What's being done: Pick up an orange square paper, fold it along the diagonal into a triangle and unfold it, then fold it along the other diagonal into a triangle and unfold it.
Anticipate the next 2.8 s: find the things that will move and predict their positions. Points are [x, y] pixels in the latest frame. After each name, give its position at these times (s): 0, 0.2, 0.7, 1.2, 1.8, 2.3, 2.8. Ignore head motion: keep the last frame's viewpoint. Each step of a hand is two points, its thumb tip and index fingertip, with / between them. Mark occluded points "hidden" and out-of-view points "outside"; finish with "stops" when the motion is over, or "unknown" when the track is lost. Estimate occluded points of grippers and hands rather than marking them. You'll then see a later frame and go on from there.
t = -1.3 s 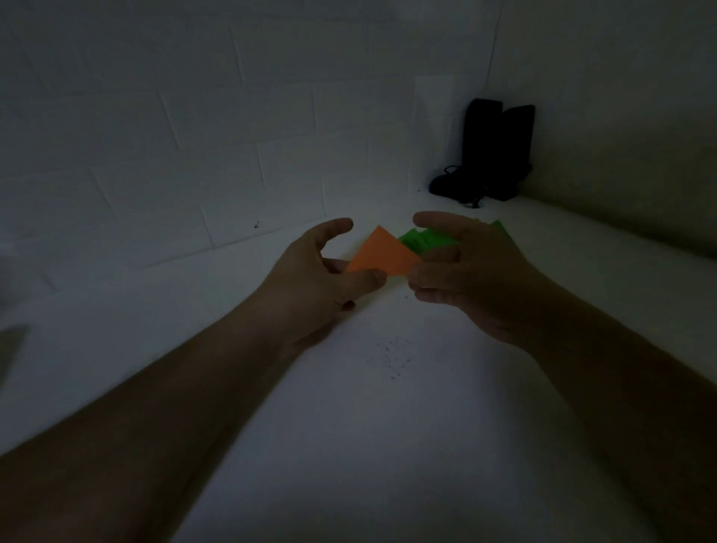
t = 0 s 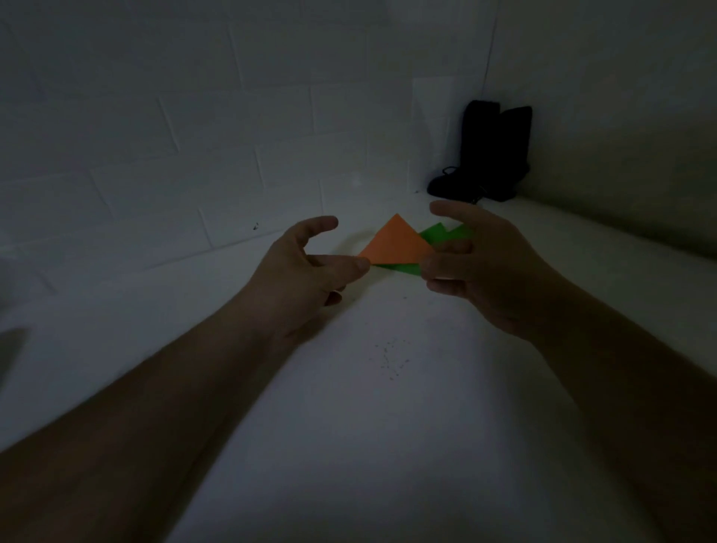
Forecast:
orange folded paper triangle: [398, 243] [400, 245] [395, 252] [395, 262] [496, 227] [454, 271] [458, 276]
left hand: [365, 260]/[339, 218] [363, 257]/[338, 215] [357, 262]/[330, 224] [361, 264]/[362, 266] [360, 278]/[366, 272] [348, 270]/[354, 267] [340, 275]/[346, 270]
right hand: [419, 264]/[427, 208] [427, 271]/[435, 211] [426, 279]/[430, 229] [423, 287]/[434, 238] [518, 249]/[522, 243] [476, 278]/[481, 274] [513, 259]/[513, 251]

